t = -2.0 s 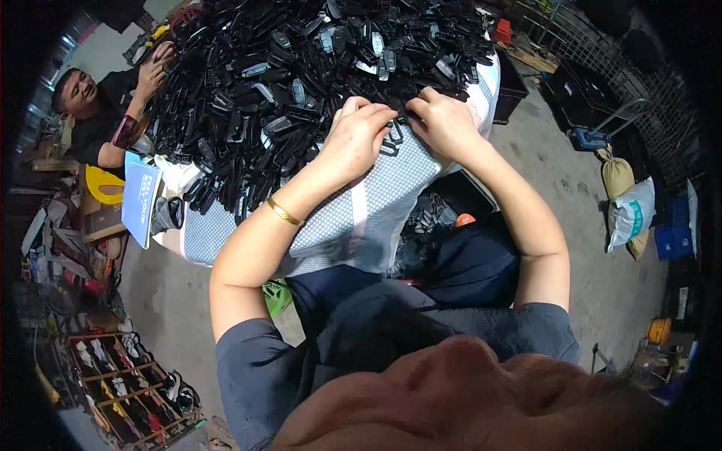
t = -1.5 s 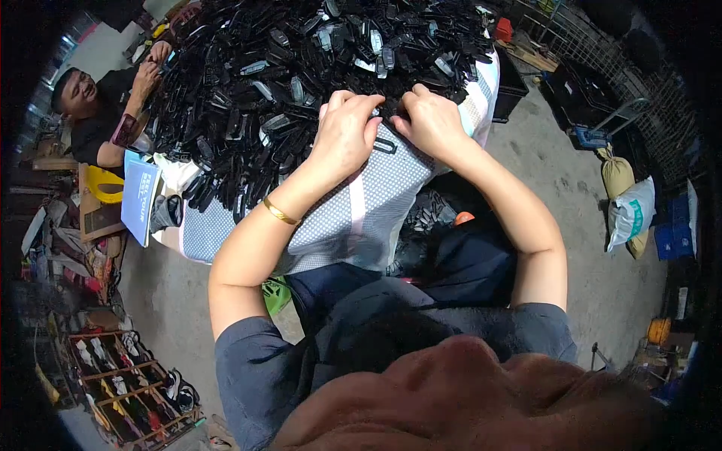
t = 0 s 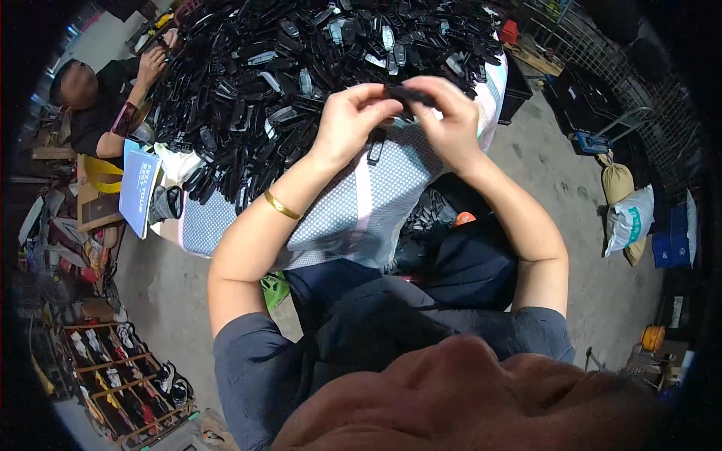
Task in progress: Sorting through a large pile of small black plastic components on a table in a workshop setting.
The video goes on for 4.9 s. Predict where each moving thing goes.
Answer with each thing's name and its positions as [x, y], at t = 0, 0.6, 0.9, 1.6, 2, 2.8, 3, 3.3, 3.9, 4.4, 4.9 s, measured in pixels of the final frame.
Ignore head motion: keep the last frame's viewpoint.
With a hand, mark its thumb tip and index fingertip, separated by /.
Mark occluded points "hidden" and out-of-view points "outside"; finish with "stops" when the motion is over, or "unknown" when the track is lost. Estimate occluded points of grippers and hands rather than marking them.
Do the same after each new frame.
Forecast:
black plastic clip: [404, 96] [393, 99] [389, 100] [400, 119] hidden hidden hidden hidden hidden hidden hidden
black plastic clip: hidden hidden hidden hidden [479, 43] [459, 57] [403, 101] [397, 87] [391, 93] [398, 99] [398, 107]
left hand: [397, 111]/[395, 100] [394, 111]/[391, 87] [394, 111]/[391, 86] [389, 106]/[405, 97] [437, 224]/[454, 193] [411, 130]/[407, 103] [401, 120]/[393, 88] [383, 90]/[374, 77] [385, 94]/[397, 83] [391, 109]/[392, 84] [385, 100]/[396, 90]
right hand: [418, 100]/[410, 84] [405, 121]/[402, 95] [404, 122]/[400, 97] [389, 140]/[398, 126] [477, 47]/[476, 31] [459, 53]/[461, 43] [415, 110]/[408, 87] [426, 97]/[417, 71] [417, 99]/[405, 94] [411, 103]/[402, 98] [393, 123]/[394, 122]

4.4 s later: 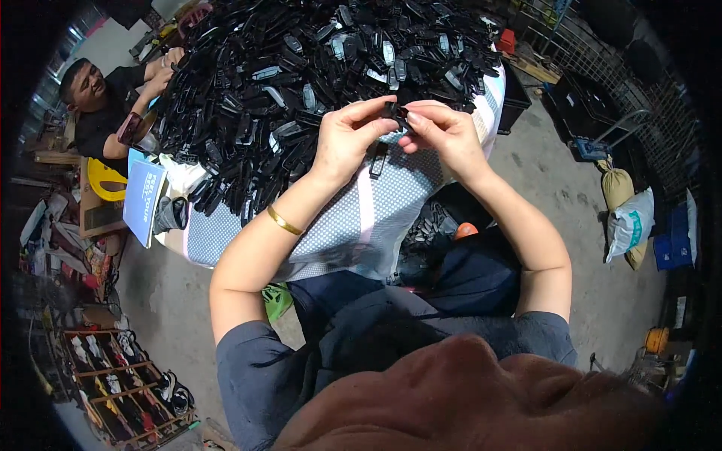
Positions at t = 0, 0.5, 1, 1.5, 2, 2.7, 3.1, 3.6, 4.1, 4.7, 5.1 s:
black plastic clip: hidden hidden [475, 101] [422, 111] [366, 127] [394, 132] [385, 124] [391, 137] hidden hidden hidden
left hand: [390, 124]/[390, 99] [384, 115]/[395, 105] [433, 199]/[437, 177] [405, 128]/[403, 101] [359, 106]/[374, 93] [388, 146]/[389, 121] [378, 135]/[378, 111] [377, 128]/[391, 115] [402, 167]/[410, 148] [361, 163]/[359, 139] [361, 163]/[365, 135]
right hand: [410, 118]/[401, 112] [392, 137]/[393, 137] [473, 111]/[467, 92] [433, 119]/[435, 114] [391, 161]/[381, 155] [404, 135]/[397, 127] [392, 130]/[390, 124] [387, 160]/[397, 146] [419, 148]/[410, 137] [368, 120]/[348, 114] [378, 108]/[374, 94]

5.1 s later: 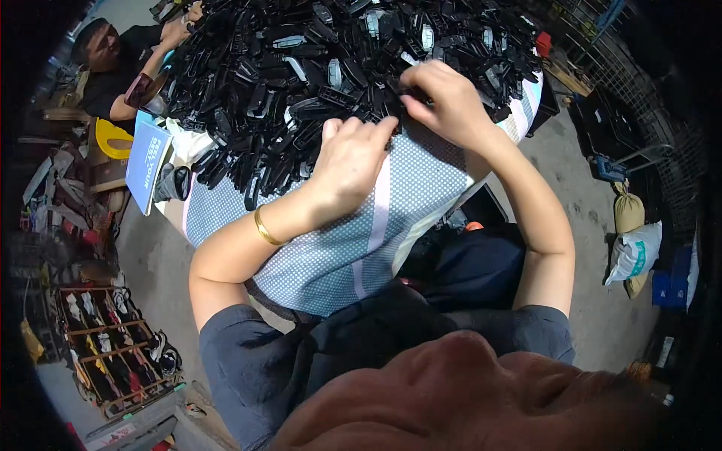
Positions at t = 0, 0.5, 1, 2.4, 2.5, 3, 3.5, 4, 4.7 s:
black plastic clip: [408, 92] [400, 118] [400, 114] hidden hidden hidden hidden hidden hidden
black plastic clip: hidden hidden hidden [463, 99] [448, 103] [433, 125] [435, 121] [436, 120] [445, 122]
left hand: [383, 152]/[391, 123] [401, 133]/[392, 112] [393, 124]/[393, 103] [454, 145]/[450, 121] [451, 130]/[444, 107] [448, 135]/[449, 129] [447, 135]/[450, 127] [446, 137]/[450, 126] [441, 134]/[445, 117]
right hand: [410, 96]/[408, 80] [419, 121]/[413, 107] [417, 121]/[412, 107] [475, 96]/[477, 91] [466, 101]/[467, 94] [486, 77]/[487, 57] [496, 88]/[487, 64] [543, 84]/[551, 70] [464, 127]/[462, 106]

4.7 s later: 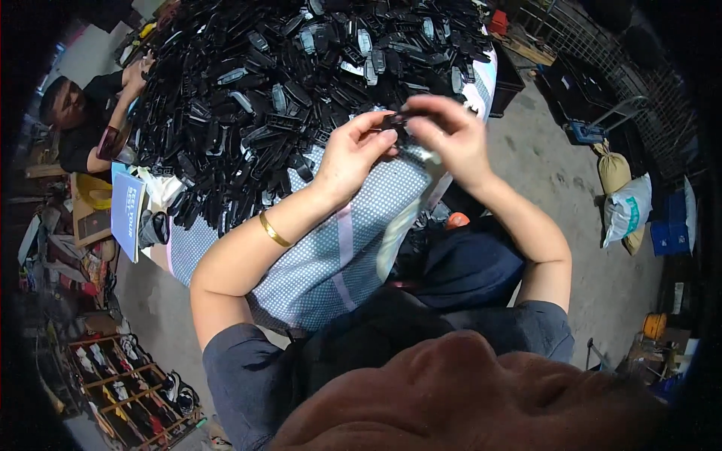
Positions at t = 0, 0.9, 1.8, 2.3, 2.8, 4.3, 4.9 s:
black plastic clip: hidden hidden [438, 118] [398, 133] [401, 136] [394, 121] hidden
left hand: [392, 135]/[395, 117] [385, 122]/[393, 107] [407, 149]/[401, 117] [401, 147]/[404, 126] [404, 149]/[405, 128] [381, 123]/[385, 108] [428, 195]/[439, 172]
right hand: [414, 124]/[409, 103] [392, 137]/[403, 112] [439, 123]/[436, 106] outside outside [396, 131]/[396, 118] [466, 58]/[466, 55]

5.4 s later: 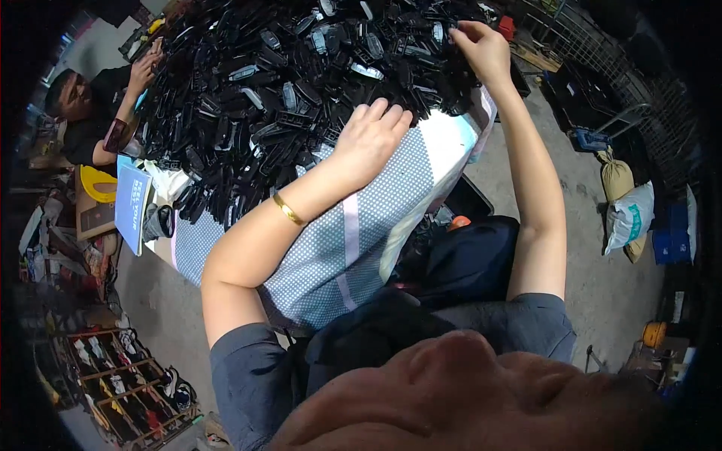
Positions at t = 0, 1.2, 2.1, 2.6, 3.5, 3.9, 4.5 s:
black plastic clip: [456, 32] [388, 110] [409, 153] hidden hidden hidden hidden
black plastic clip: hidden hidden hidden hidden [401, 129] [402, 126] [421, 149]
left hand: [393, 135]/[402, 118] [389, 123]/[388, 107] [360, 78]/[368, 62] [356, 102]/[351, 93] [365, 165]/[360, 159] [380, 128]/[389, 118] [387, 155]/[388, 136]
right hand: [450, 31]/[459, 25] [403, 120]/[398, 106] [418, 168]/[425, 160] [411, 136]/[393, 126] [408, 140]/[404, 117] [406, 134]/[409, 106] [422, 157]/[420, 140]

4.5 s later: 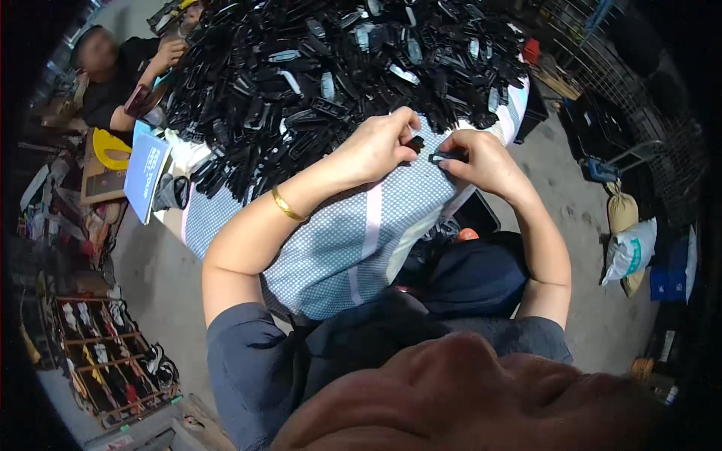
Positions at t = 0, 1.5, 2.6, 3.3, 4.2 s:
black plastic clip: [444, 157] [421, 122] hidden hidden hidden
left hand: [413, 157]/[416, 140] [411, 112]/[421, 98] [342, 114]/[340, 111] [408, 98]/[415, 104] [410, 105]/[415, 85]
right hand: [445, 164]/[445, 148] [413, 142]/[415, 130] [421, 124]/[402, 108] [445, 97]/[435, 76] [431, 105]/[421, 103]

